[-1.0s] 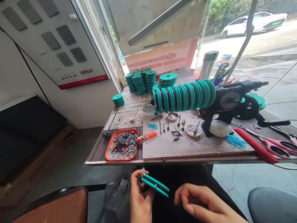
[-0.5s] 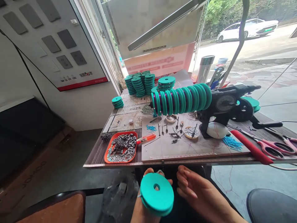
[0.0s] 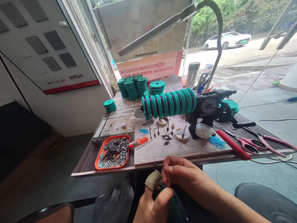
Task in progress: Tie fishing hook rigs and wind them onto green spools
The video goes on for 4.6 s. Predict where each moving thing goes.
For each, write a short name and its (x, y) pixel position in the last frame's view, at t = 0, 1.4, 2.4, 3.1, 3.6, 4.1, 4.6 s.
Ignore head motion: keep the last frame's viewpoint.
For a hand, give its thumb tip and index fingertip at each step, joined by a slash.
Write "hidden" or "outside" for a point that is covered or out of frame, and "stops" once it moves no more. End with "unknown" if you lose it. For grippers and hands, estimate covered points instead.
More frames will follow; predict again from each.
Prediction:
green spool: hidden (169, 215) outside outside outside outside outside
right hand: (166, 170)/(167, 174) (166, 192)/(172, 196) (165, 217)/(171, 222) (166, 221)/outside (166, 218)/outside outside outside

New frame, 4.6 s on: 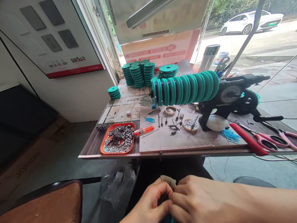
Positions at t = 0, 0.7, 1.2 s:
green spool: (170, 219) (176, 213) (175, 216)
left hand: (179, 200)/(170, 206) (172, 206)/(166, 209) (173, 206)/(165, 210)
right hand: (178, 216)/(181, 216) (173, 204)/(180, 211) (172, 205)/(177, 201)

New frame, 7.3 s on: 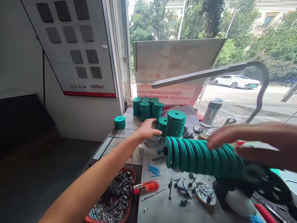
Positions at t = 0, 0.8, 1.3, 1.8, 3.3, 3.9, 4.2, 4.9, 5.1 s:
fishing line rig with sinker: hidden hidden hidden (179, 203) outside outside outside outside outside
left hand: (163, 134)/(159, 121) outside (174, 195)/(172, 186) (190, 201)/(187, 207) outside outside outside outside outside

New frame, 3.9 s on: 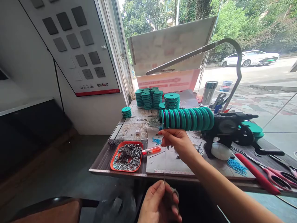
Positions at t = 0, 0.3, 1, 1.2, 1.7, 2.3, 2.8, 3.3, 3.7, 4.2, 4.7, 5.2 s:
fishing line rig with sinker: (165, 177) (165, 177) (164, 179) (164, 179) (166, 165) (164, 146) (163, 160) (164, 163) (164, 161) (167, 168) (170, 164) (171, 159)
left hand: (167, 183)/(171, 192) (165, 183)/(170, 193) (163, 185)/(169, 195) (163, 185)/(169, 195) (162, 170)/(160, 161) (168, 140)/(168, 146) (166, 160)/(164, 168) (166, 165)/(164, 169) (165, 164)/(166, 167) (156, 142)/(156, 138) (160, 120)/(160, 115) (158, 119)/(161, 118)
right hand: (160, 131)/(158, 135) (160, 131)/(158, 134) (160, 131)/(157, 134) (160, 130)/(157, 134) (160, 130)/(157, 135) (160, 130)/(159, 136) (160, 130)/(157, 134) (160, 130)/(157, 134) (160, 131)/(157, 135) (168, 163)/(162, 157) (169, 152)/(164, 155) (179, 137)/(171, 134)

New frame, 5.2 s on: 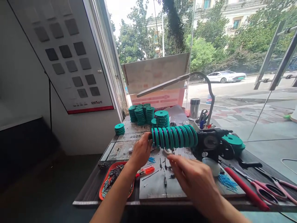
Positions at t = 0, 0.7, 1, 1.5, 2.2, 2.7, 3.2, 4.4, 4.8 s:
left hand: (151, 139)/(154, 137) (151, 134)/(151, 143) (152, 135)/(153, 138) (151, 132)/(152, 138) (151, 132)/(152, 141) (151, 132)/(152, 144) (150, 133)/(152, 141) (151, 133)/(151, 143) (148, 132)/(151, 141)
right hand: (170, 157)/(164, 153) (150, 139)/(155, 131) (149, 138)/(156, 130) (147, 137)/(155, 128) (149, 139)/(155, 130) (150, 138)/(154, 130) (150, 140)/(154, 130) (152, 142)/(149, 129) (151, 145)/(148, 132)

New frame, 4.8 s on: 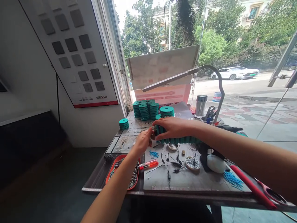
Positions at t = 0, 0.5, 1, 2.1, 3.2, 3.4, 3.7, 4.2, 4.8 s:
green spool: (158, 131) (158, 131) (158, 131) (158, 131) (158, 131) (158, 131) (153, 134) (146, 137) (192, 219)
black spindle nut: (154, 133) (155, 133) (155, 133) (155, 133) (153, 134) (155, 156) (162, 177) stops
left hand: (153, 126)/(155, 135) (153, 129)/(154, 133) (154, 127)/(154, 137) (153, 127)/(155, 136) (154, 131)/(154, 136) (158, 156)/(155, 157) (160, 182)/(161, 175) (159, 167)/(157, 153) outside
right hand: (156, 139)/(152, 127) (158, 142)/(152, 128) (160, 144)/(151, 127) (161, 145)/(152, 128) (161, 145)/(151, 128) (160, 145)/(151, 127) (154, 146)/(147, 128) (149, 149)/(139, 128) outside/(180, 192)

